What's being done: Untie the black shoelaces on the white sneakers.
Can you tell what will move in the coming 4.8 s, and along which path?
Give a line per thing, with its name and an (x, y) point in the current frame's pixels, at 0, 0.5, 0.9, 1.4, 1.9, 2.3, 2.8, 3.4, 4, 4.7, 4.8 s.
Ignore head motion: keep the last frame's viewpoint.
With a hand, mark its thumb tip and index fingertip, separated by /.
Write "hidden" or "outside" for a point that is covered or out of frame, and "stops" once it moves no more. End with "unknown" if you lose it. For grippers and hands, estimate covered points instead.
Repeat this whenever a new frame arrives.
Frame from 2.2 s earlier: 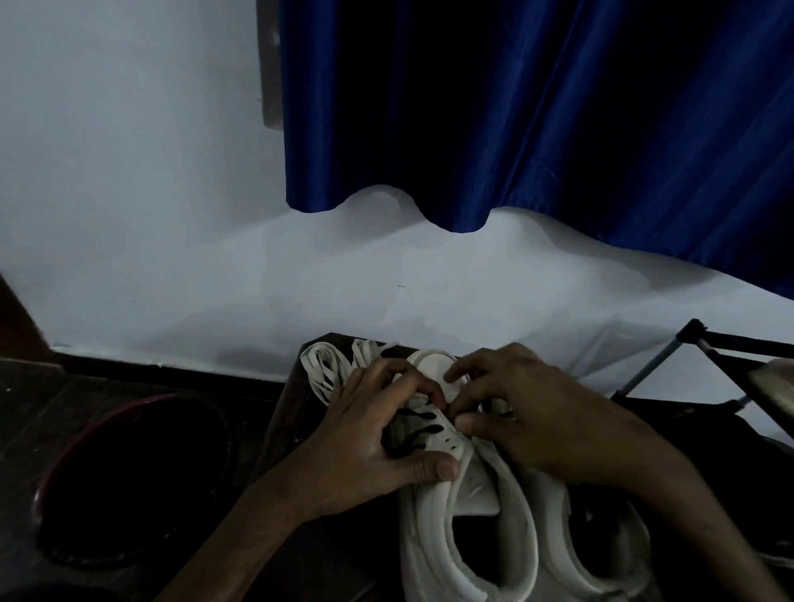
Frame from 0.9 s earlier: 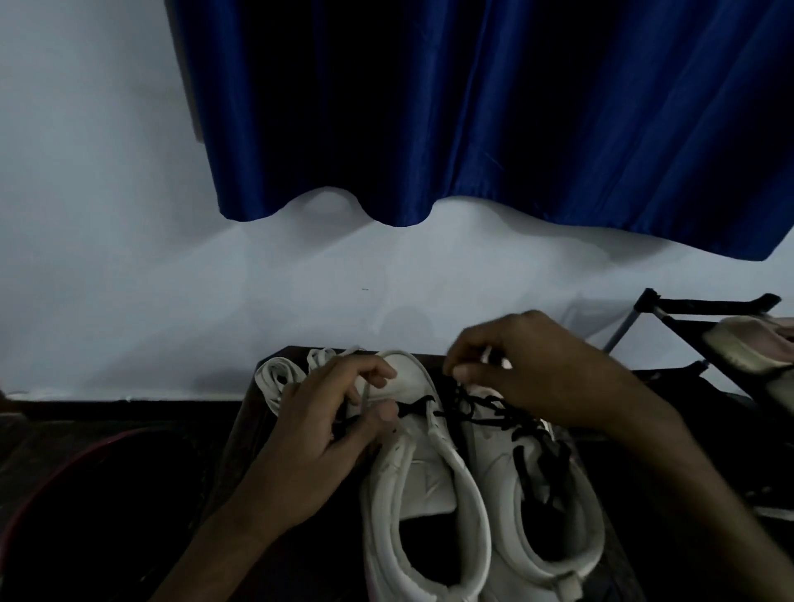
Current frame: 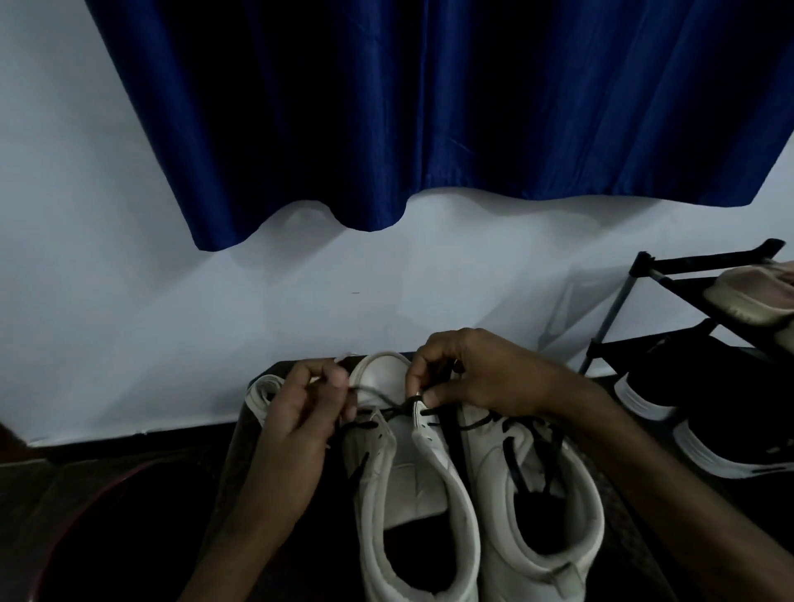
black shoelace: (382, 407) (364, 402) (406, 406) (348, 392) (415, 405) (384, 413) (361, 410) (359, 416) (368, 423) (364, 428) (385, 415)
left hand: (353, 368)/(355, 386) (305, 348)/(320, 366) (390, 401)/(400, 381) (247, 340)/(277, 342) (402, 403)/(401, 409) (374, 375)/(383, 356) (324, 365)/(337, 373) (353, 424)/(338, 441) (402, 476)/(395, 404) stops
right hand: (420, 406)/(409, 398) (421, 404)/(411, 396) (420, 406)/(409, 397) (423, 404)/(413, 398) (421, 402)/(411, 396) (425, 408)/(413, 399) (421, 404)/(412, 399) (412, 383)/(403, 387) (395, 405)/(395, 411) (380, 416)/(385, 421) (398, 398)/(402, 407)

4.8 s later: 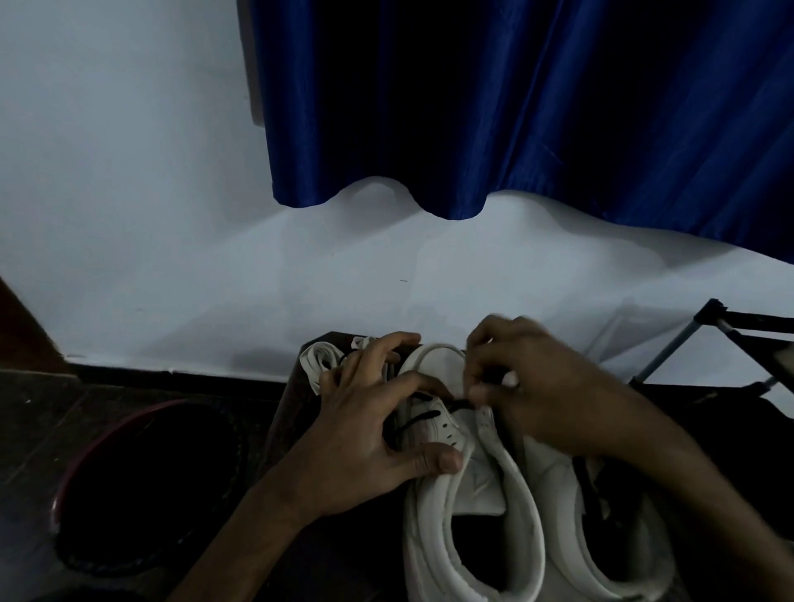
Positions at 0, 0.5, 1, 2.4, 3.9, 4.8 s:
black shoelace: (447, 405) (429, 409) (424, 413) (430, 417) (509, 395) (499, 394)
left hand: (467, 466)/(458, 395) (471, 461)/(457, 391) (464, 464)/(455, 395) (464, 468)/(452, 396) (462, 468)/(454, 396) (470, 409)/(475, 403)
right hand: (461, 390)/(468, 400) (447, 403)/(441, 401) (442, 402)/(440, 400) (442, 419)/(439, 415) (533, 362)/(535, 368) (501, 386)/(481, 384)

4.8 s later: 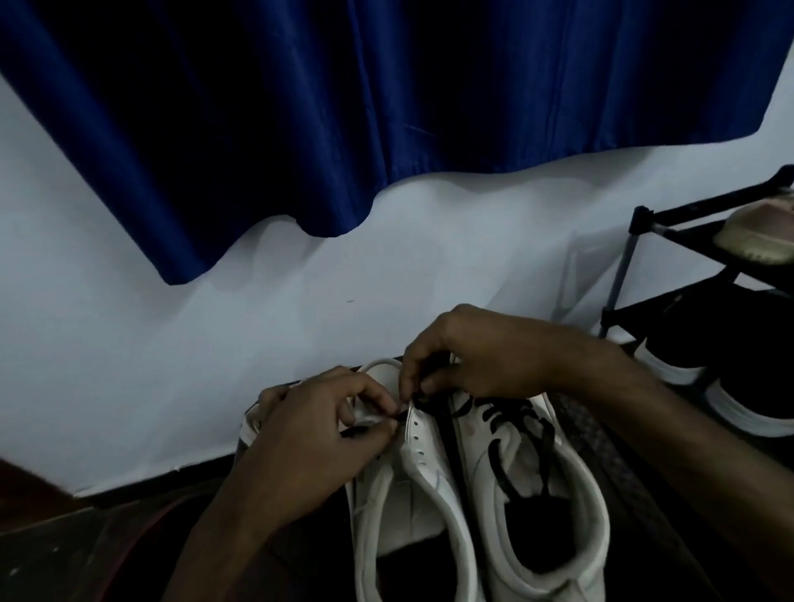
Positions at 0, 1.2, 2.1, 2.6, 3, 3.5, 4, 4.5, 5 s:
black shoelace: (419, 400) (429, 399) (426, 415) (420, 430) (369, 393) (420, 422) (397, 419) (335, 368) (327, 426)
left hand: (393, 426)/(395, 418) (401, 400)/(402, 397) (408, 400)/(409, 380) (403, 398)/(402, 399) (302, 366)/(309, 366) (404, 405)/(409, 397) (372, 386)/(382, 351) (269, 335)/(274, 337) (276, 375)/(290, 401)
right hand: (421, 390)/(400, 396) (446, 413)/(397, 400) (422, 348)/(405, 332) (434, 412)/(401, 399) (422, 411)/(399, 397) (422, 407)/(401, 403) (426, 395)/(406, 396) (433, 401)/(409, 396) (408, 385)/(395, 391)

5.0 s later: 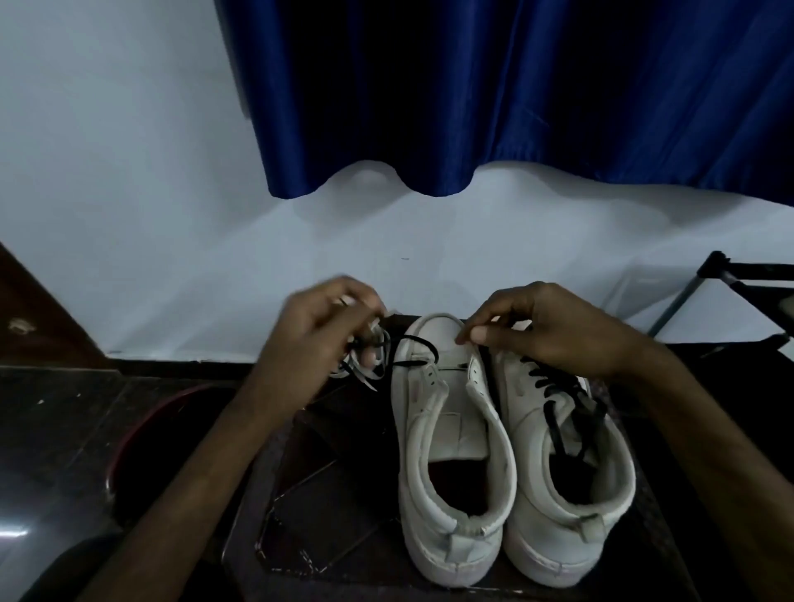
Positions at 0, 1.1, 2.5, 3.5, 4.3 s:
black shoelace: (403, 348) (421, 342) (471, 316) (423, 341) (434, 337)
left hand: (372, 293)/(377, 319) (447, 396)/(410, 293) (447, 402)/(406, 293) (447, 402)/(409, 295) (337, 306)/(318, 264)
right hand: (473, 336)/(459, 339) (445, 343)/(436, 334) (547, 255)/(538, 250) (443, 356)/(434, 346) (479, 330)/(447, 324)

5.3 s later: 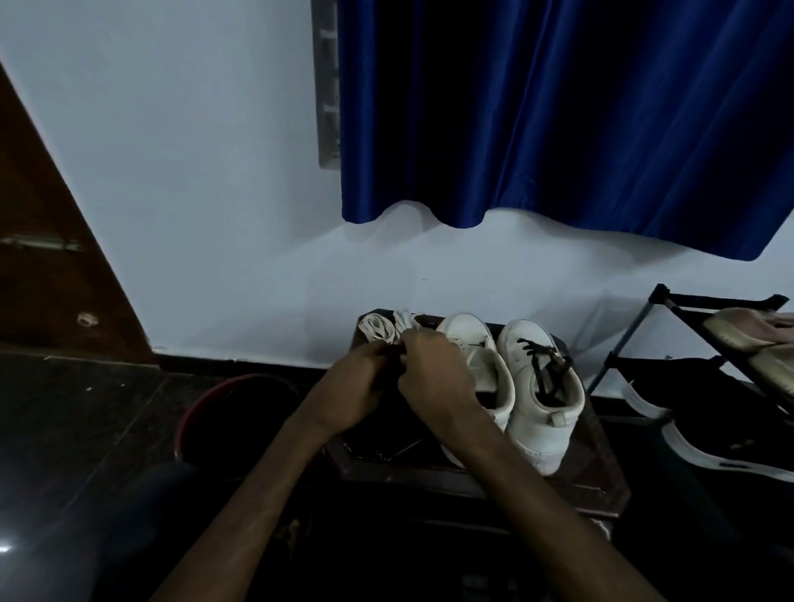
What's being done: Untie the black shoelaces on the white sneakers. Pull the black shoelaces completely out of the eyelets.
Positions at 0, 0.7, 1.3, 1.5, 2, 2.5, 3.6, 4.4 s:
black shoelace: (392, 362) (373, 380) (384, 367) hidden hidden hidden hidden hidden
black shoelace: (543, 360) (543, 360) (543, 360) (543, 360) (543, 360) (557, 353) (564, 348) (540, 363)
left hand: (391, 386)/(402, 375) (338, 327)/(358, 314) (363, 328)/(372, 324) (375, 322)/(387, 312) (547, 351)/(558, 345) (573, 383)/(574, 378) (571, 345)/(558, 337) (564, 342)/(554, 352)
right hand: (413, 360)/(406, 349) (393, 383)/(391, 360) (392, 366)/(382, 349) (395, 341)/(390, 312) (576, 352)/(564, 345) (574, 325)/(566, 350) (651, 313)/(648, 319) (570, 316)/(556, 320)

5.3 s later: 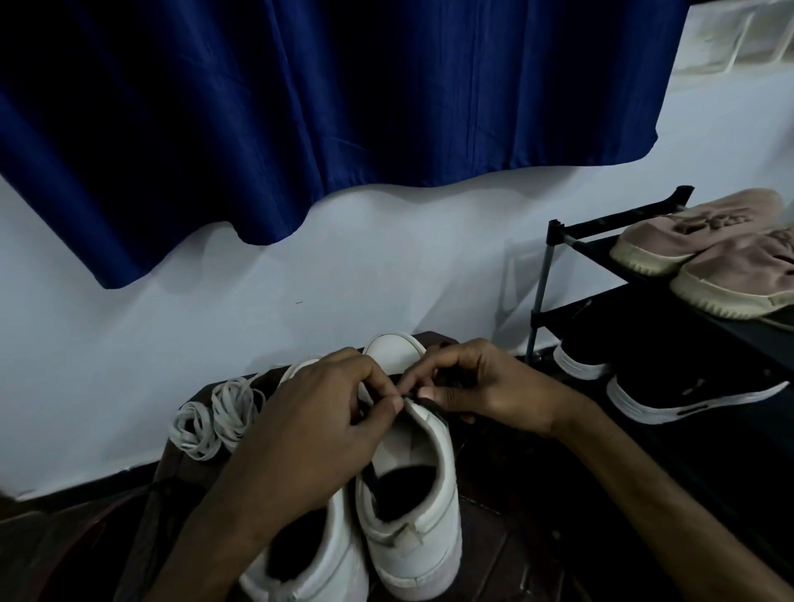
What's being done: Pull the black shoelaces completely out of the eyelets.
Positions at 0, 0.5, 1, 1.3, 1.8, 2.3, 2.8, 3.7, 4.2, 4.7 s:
black shoelace: (407, 397) (387, 397) (389, 395) (400, 389) (399, 393) (354, 396) (383, 401) (370, 401) (410, 398) (326, 388)
left hand: (402, 395)/(396, 404) (370, 363)/(366, 401) (384, 370)/(381, 388) (393, 365)/(402, 373) (396, 376)/(395, 394) (316, 345)/(332, 358) (384, 378)/(383, 398) (327, 383)/(345, 389) (411, 400)/(420, 385) (210, 319)/(229, 337)
right hand: (416, 389)/(399, 389) (425, 397)/(404, 386) (427, 400)/(403, 385) (442, 392)/(415, 368) (417, 381)/(401, 379) (416, 405)/(395, 393) (418, 410)/(396, 391) (419, 414)/(396, 394) (422, 407)/(396, 387) (422, 416)/(395, 390)

